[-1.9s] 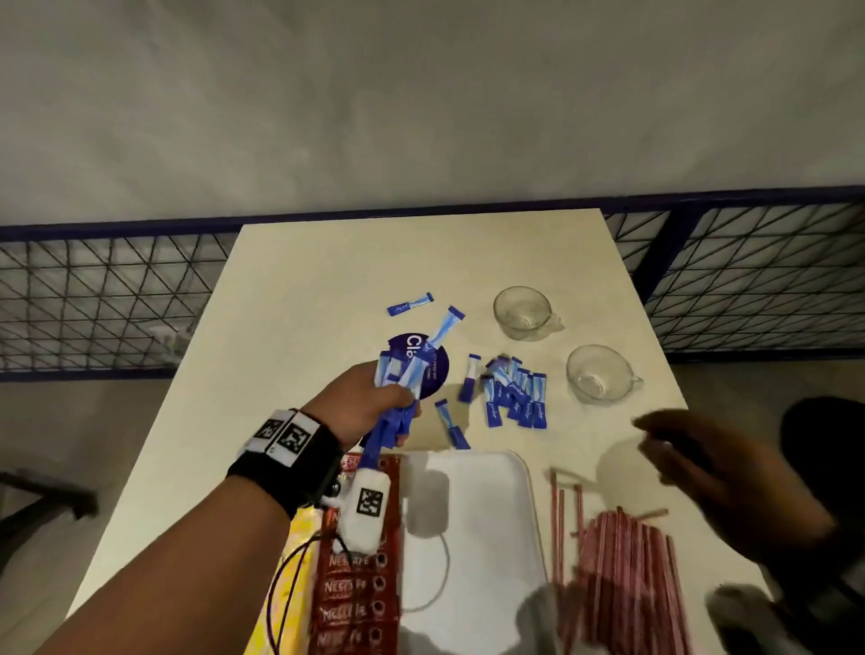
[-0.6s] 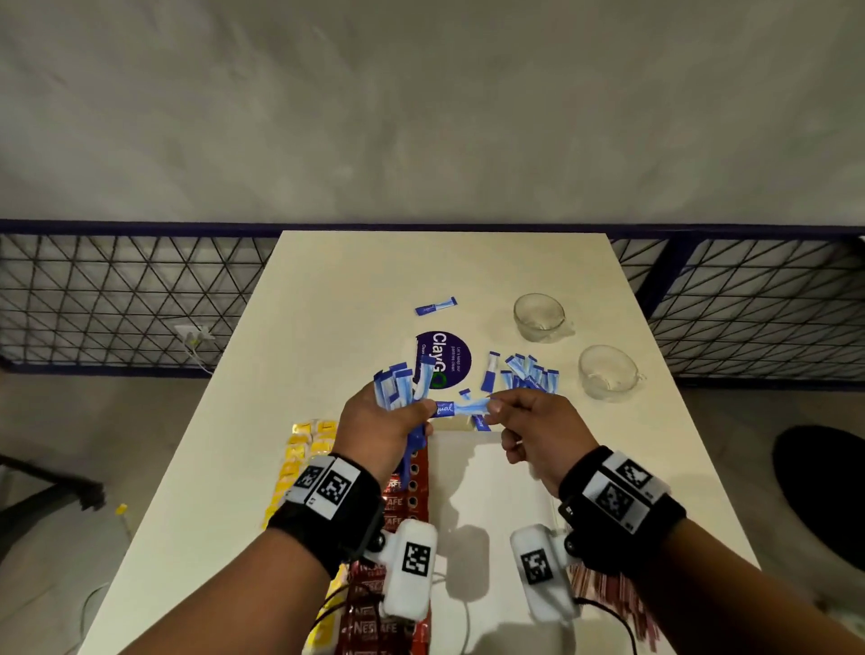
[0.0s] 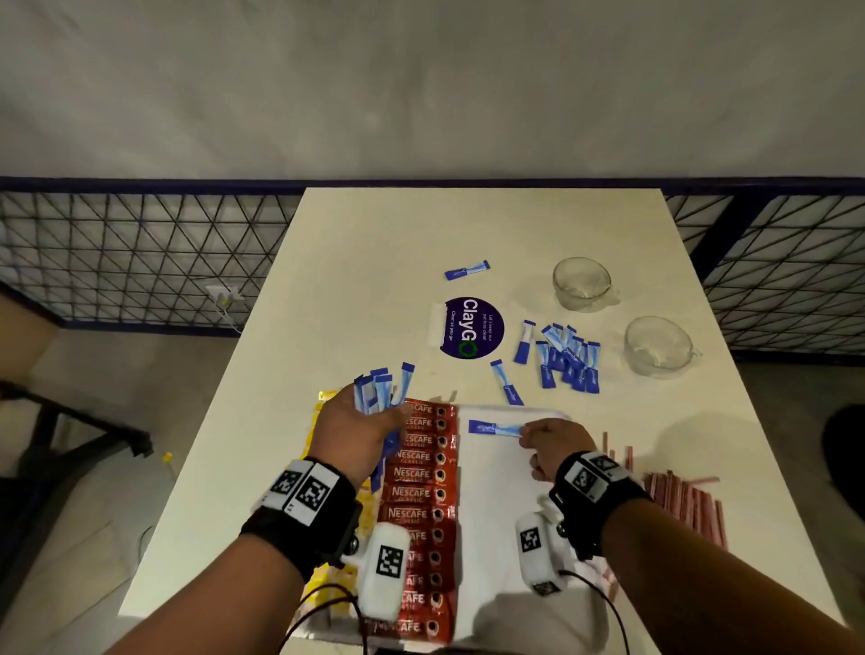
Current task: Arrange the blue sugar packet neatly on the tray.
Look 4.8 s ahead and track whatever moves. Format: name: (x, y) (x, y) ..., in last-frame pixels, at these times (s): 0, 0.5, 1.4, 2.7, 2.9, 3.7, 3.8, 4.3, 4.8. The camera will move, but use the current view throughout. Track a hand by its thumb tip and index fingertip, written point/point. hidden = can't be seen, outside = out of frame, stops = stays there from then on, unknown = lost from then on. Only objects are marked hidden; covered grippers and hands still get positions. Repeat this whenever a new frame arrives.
bunch of blue sugar packets: (380, 397) (350, 406) (388, 423) (374, 409) (361, 418) (360, 424) (361, 424) (399, 427) (418, 438)
blue sugar packet: (495, 428) (480, 413) hidden (477, 412) stops
blue sugar packet: hidden hidden (417, 422) (488, 437) (485, 438) (472, 426) (471, 426) hidden hidden
blue sugar packet: hidden hidden hidden hidden hidden hidden hidden (413, 422) (437, 438)
left hand: (407, 407)/(398, 397) (377, 417)/(366, 412) (417, 450)/(413, 427) (396, 424)/(387, 418) (382, 435)/(372, 430) (381, 441)/(373, 431) (382, 440)/(374, 430) (424, 449)/(413, 432) (446, 472)/(438, 442)
right hand: (526, 442)/(518, 438) (502, 405)/(515, 423) (423, 395)/(421, 391) (519, 431)/(512, 443) (515, 420)/(516, 430) (482, 416)/(481, 416) (482, 416)/(481, 416) (428, 407)/(428, 404) (453, 431)/(455, 428)

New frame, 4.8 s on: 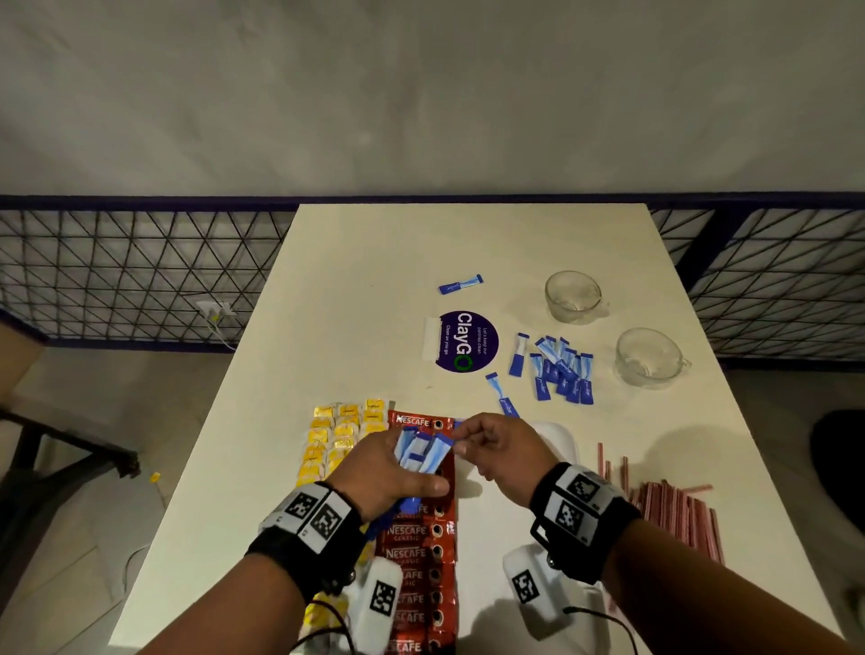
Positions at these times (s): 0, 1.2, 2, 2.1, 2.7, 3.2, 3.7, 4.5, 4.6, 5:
bunch of blue sugar packets: (418, 454) (374, 438) (350, 452) (353, 452) (358, 451) (403, 445) (410, 438) (400, 419) (401, 419) (435, 426)
blue sugar packet: (437, 454) (482, 468) (474, 454) (474, 453) (469, 450) hidden hidden (471, 451) stops
blue sugar packet: hidden hidden hidden hidden hidden (422, 437) (437, 436) (455, 435) (457, 433) (467, 422)
left hand: (446, 487)/(437, 458) (404, 451)/(387, 445) (378, 466)/(360, 463) (379, 465)/(362, 461) (384, 465)/(369, 459) (435, 476)/(425, 453) (447, 462)/(436, 441) (433, 437)/(416, 428) (432, 435)/(417, 427) (451, 426)/(453, 408)
right hand: (452, 446)/(454, 442) (506, 455)/(520, 456) (483, 444)/(478, 444) (484, 442)/(479, 441) (484, 440)/(477, 443) (411, 453)/(422, 436) (456, 425)/(447, 418) (483, 426)/(476, 433) (489, 419)/(483, 431) (484, 396)/(470, 405)

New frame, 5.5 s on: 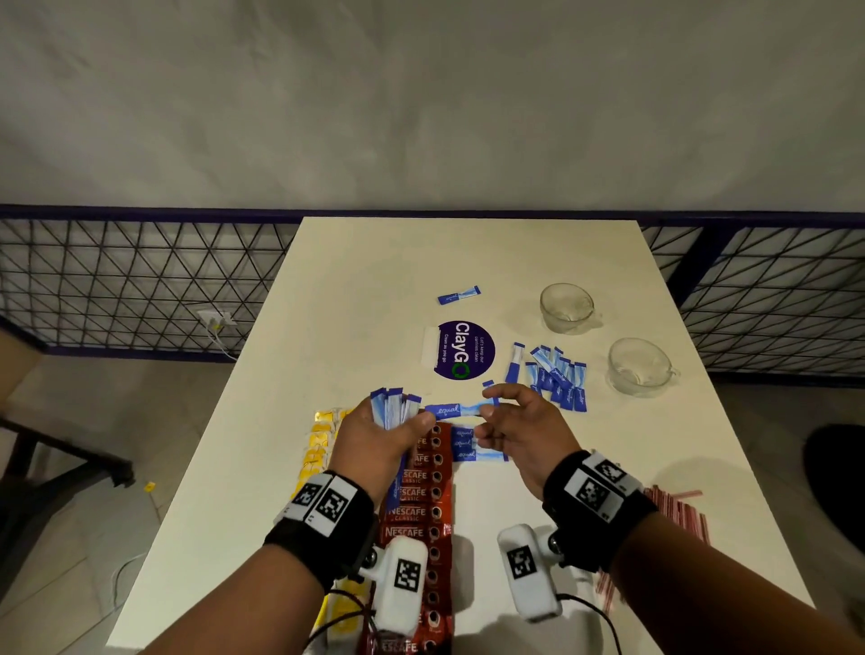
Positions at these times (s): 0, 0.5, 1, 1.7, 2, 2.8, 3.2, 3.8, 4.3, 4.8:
bunch of blue sugar packets: (392, 412) (424, 420) (381, 429) (370, 436) (368, 437) (372, 439) (370, 438) (372, 436) (373, 437) (387, 450)
blue sugar packet: (457, 409) (475, 438) (476, 471) (466, 471) (467, 467) (465, 465) (465, 464) (466, 464) (466, 465) hidden
left hand: (429, 415)/(417, 419) (448, 431)/(441, 421) (411, 437)/(395, 434) (398, 443)/(384, 439) (397, 443)/(381, 438) (399, 446)/(384, 442) (399, 444)/(383, 441) (400, 443)/(384, 440) (399, 443)/(384, 442) (420, 462)/(404, 459)
right hand: (480, 411)/(483, 397) (468, 440)/(462, 420) (487, 464)/(478, 456) (484, 461)/(470, 459) (481, 458)/(477, 456) (480, 451)/(479, 442) (478, 451)/(475, 448) (475, 454)/(470, 444) (477, 452)/(471, 445) (417, 439)/(415, 435)

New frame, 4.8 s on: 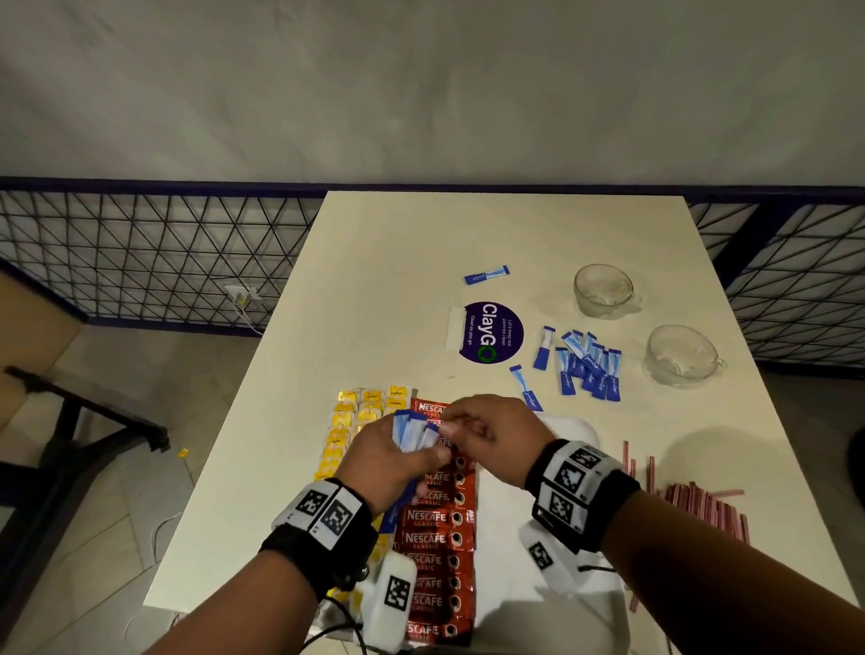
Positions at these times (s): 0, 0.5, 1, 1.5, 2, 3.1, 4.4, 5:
bunch of blue sugar packets: (411, 435) (385, 418) (375, 423) (415, 425) (375, 439) (371, 446) (429, 460) (432, 441)
blue sugar packet: (428, 436) (453, 429) (448, 435) (521, 460) (502, 470) (491, 467) hidden hidden
blue sugar packet: hidden hidden hidden hidden hidden hidden (450, 447) (468, 432)
left hand: (445, 449)/(428, 445) (421, 434)/(417, 416) (414, 425)/(404, 431) (446, 431)/(427, 433) (408, 444)/(390, 442) (402, 451)/(387, 443) (469, 460)/(448, 478) (454, 435)/(460, 437)
right hand: (442, 425)/(440, 420) (479, 426)/(477, 435) (483, 437)/(482, 432) (555, 460)/(549, 463) (522, 451)/(517, 438) (501, 460)/(496, 458) (464, 441)/(451, 441) (487, 405)/(475, 415)

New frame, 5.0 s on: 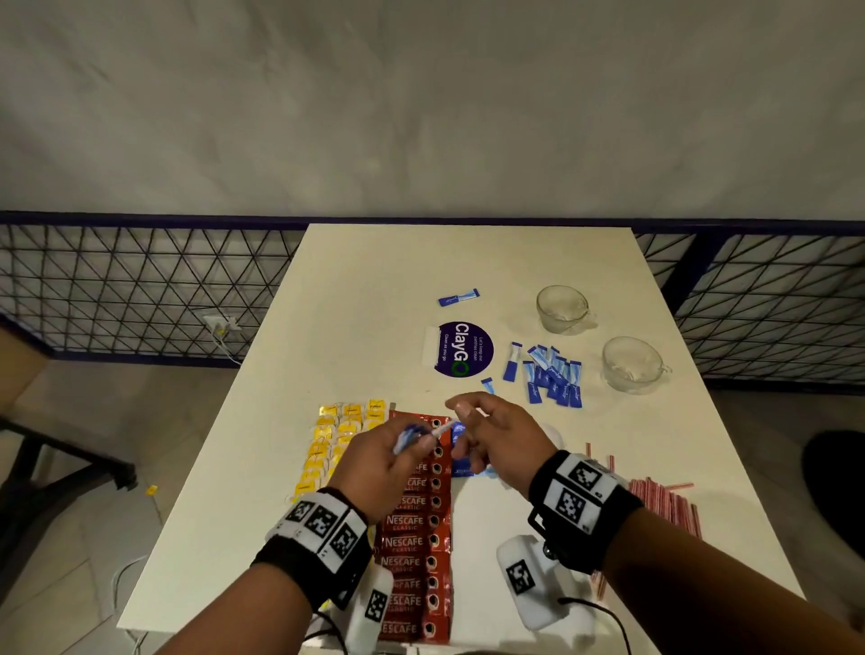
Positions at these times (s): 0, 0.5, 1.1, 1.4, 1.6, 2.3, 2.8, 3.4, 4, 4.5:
bunch of blue sugar packets: (408, 439) (387, 425) (397, 445) (362, 465) (354, 468) (351, 469) (351, 470) (400, 465) (363, 437) (397, 441)
blue sugar packet: (441, 429) (445, 432) (480, 469) (468, 488) (472, 486) (463, 482) (461, 482) hidden hidden hidden
blue sugar packet: hidden hidden hidden hidden hidden hidden hidden (410, 467) (395, 472) (426, 426)
left hand: (428, 433)/(434, 435) (424, 424)/(420, 431) (427, 447)/(411, 442) (391, 465)/(378, 459) (386, 467)/(372, 462) (383, 471)/(368, 463) (380, 473)/(369, 465) (437, 486)/(418, 470) (361, 395)/(375, 426) (429, 447)/(417, 456)
right hand: (457, 403)/(447, 414) (470, 424)/(470, 437) (477, 465)/(473, 462) (478, 483)/(477, 478) (477, 485)/(475, 474) (464, 478)/(463, 469) (458, 475)/(458, 468) (409, 453)/(419, 467) (399, 496)/(416, 503) (421, 477)/(436, 486)

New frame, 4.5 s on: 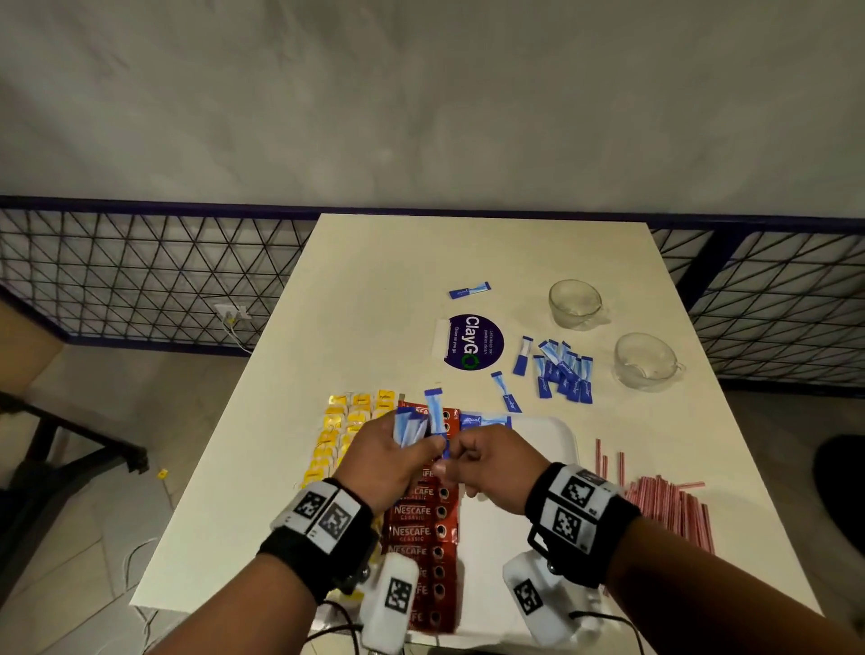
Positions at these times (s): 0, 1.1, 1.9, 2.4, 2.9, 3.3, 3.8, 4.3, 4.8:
bunch of blue sugar packets: (408, 431) (400, 455) (386, 469) (387, 466) (421, 472) (400, 462) (404, 455) (381, 465) (376, 468)
blue sugar packet: (437, 417) (487, 494) (475, 489) (476, 487) stops
blue sugar packet: hidden hidden hidden hidden (431, 473) (446, 462) (466, 467) (487, 504) (485, 499)
left hand: (439, 438)/(428, 447) (419, 465)/(410, 464) (406, 479)/(399, 472) (407, 478)/(400, 472) (451, 498)/(439, 493) (438, 471)/(426, 476) (430, 461)/(427, 456) (408, 471)/(404, 466) (402, 475)/(398, 470)
right hand: (431, 468)/(446, 476) (518, 488)/(514, 494) (484, 482)/(478, 477) (477, 476)/(478, 474) (436, 471)/(440, 467) (459, 438)/(463, 451) (494, 461)/(494, 468) (509, 498)/(512, 502) (499, 488)/(519, 485)

